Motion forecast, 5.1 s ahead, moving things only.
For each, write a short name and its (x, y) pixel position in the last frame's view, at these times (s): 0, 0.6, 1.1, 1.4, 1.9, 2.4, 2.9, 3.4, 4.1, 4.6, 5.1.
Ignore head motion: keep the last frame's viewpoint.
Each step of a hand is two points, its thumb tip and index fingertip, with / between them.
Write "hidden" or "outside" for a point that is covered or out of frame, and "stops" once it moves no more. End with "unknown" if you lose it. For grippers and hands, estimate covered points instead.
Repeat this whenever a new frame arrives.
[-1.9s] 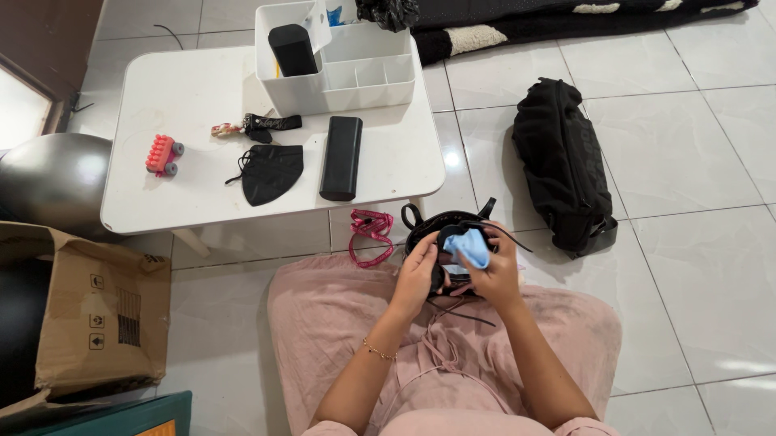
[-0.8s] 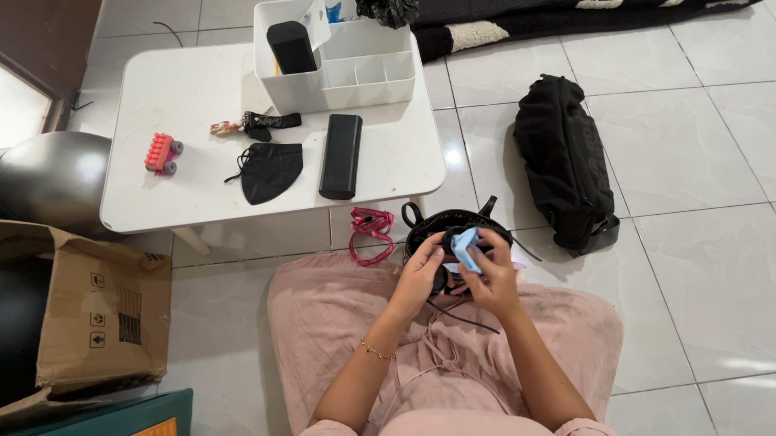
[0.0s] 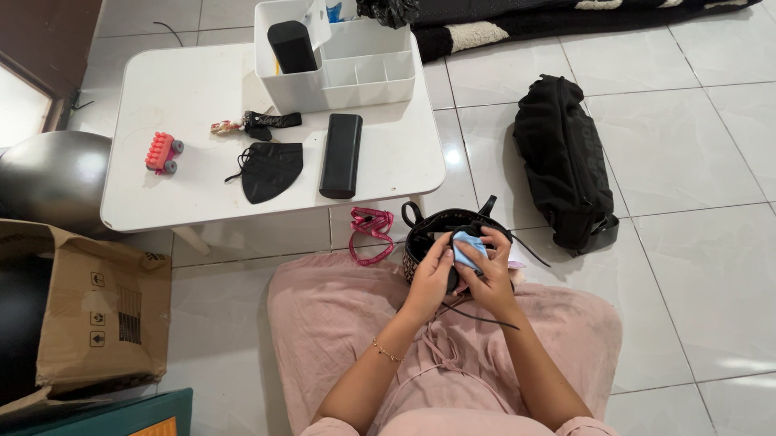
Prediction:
light blue cleaning cloth: (469, 249) (473, 251) (468, 255) (466, 252) (459, 257) (460, 256) (473, 250) (479, 250) (463, 254) (450, 246) (454, 244)
left hand: (449, 249)/(458, 235) (446, 249)/(456, 235) (448, 253)/(457, 238) (447, 254)/(454, 237) (442, 254)/(450, 237) (441, 252)/(450, 237) (452, 251)/(461, 237) (455, 255)/(464, 241) (447, 257)/(453, 238) (438, 254)/(442, 235) (435, 254)/(443, 237)
right hand: (460, 263)/(459, 246) (461, 267)/(462, 250) (460, 268)/(457, 252) (460, 269)/(457, 241) (463, 279)/(448, 247) (460, 275)/(450, 246) (477, 260)/(468, 249) (477, 252)/(488, 252) (464, 259)/(468, 250) (451, 266)/(448, 246) (459, 263)/(454, 244)

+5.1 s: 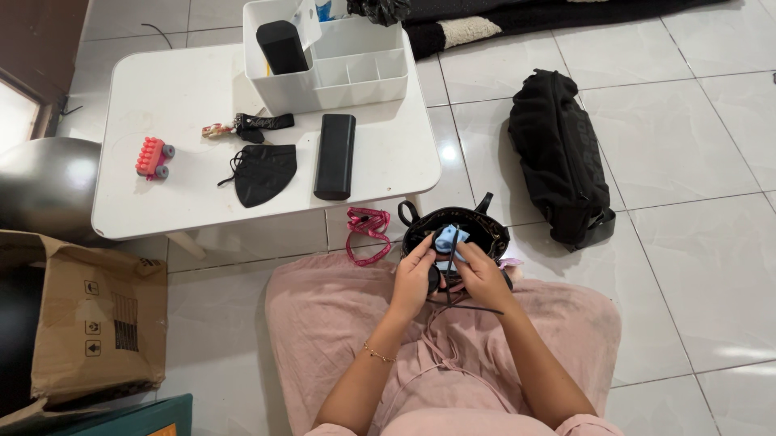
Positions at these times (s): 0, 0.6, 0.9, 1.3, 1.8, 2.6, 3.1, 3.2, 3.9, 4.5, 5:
black sunglasses: (438, 263) (443, 261) (438, 258) (435, 256) (440, 258) (446, 259) (443, 257) (445, 256) (444, 255) (454, 260) (457, 260)
light blue cleaning cloth: (450, 241) (437, 253) (430, 252) (426, 253) (431, 258) (435, 248) (433, 251) (435, 250) (438, 256) (457, 249) (464, 247)
left hand: (431, 252)/(439, 234) (421, 240)/(435, 234) (412, 236)/(429, 228) (409, 236)/(423, 228) (418, 242)/(436, 238) (410, 238)/(432, 234) (404, 238)/(430, 234) (404, 238)/(431, 234) (418, 240)/(435, 237) (443, 248)/(456, 249) (449, 253)/(458, 254)
right hand: (456, 260)/(451, 241) (434, 280)/(431, 269) (431, 286)/(428, 274) (424, 289)/(423, 276) (433, 293)/(432, 282) (431, 280)/(433, 268) (435, 283)/(434, 270) (437, 278)/(438, 264) (445, 282)/(445, 273) (472, 250)/(481, 243) (476, 241)/(488, 243)

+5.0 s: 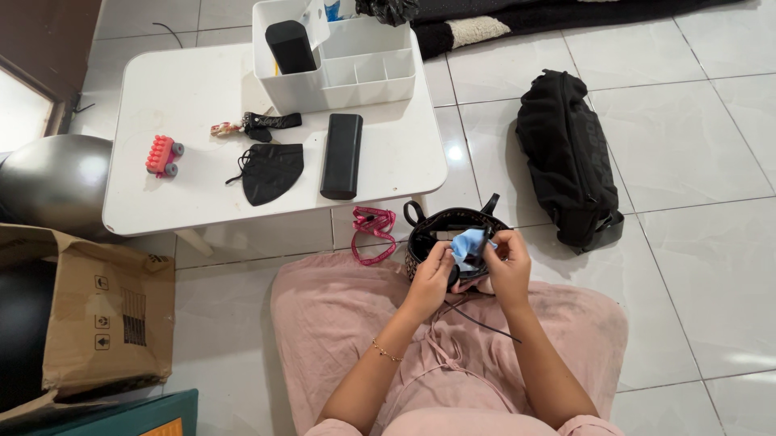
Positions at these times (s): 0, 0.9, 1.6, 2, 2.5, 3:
right hand: (481, 241)/(492, 243) (473, 245)/(477, 248) (473, 251)/(472, 255) (474, 243)/(486, 250) stops

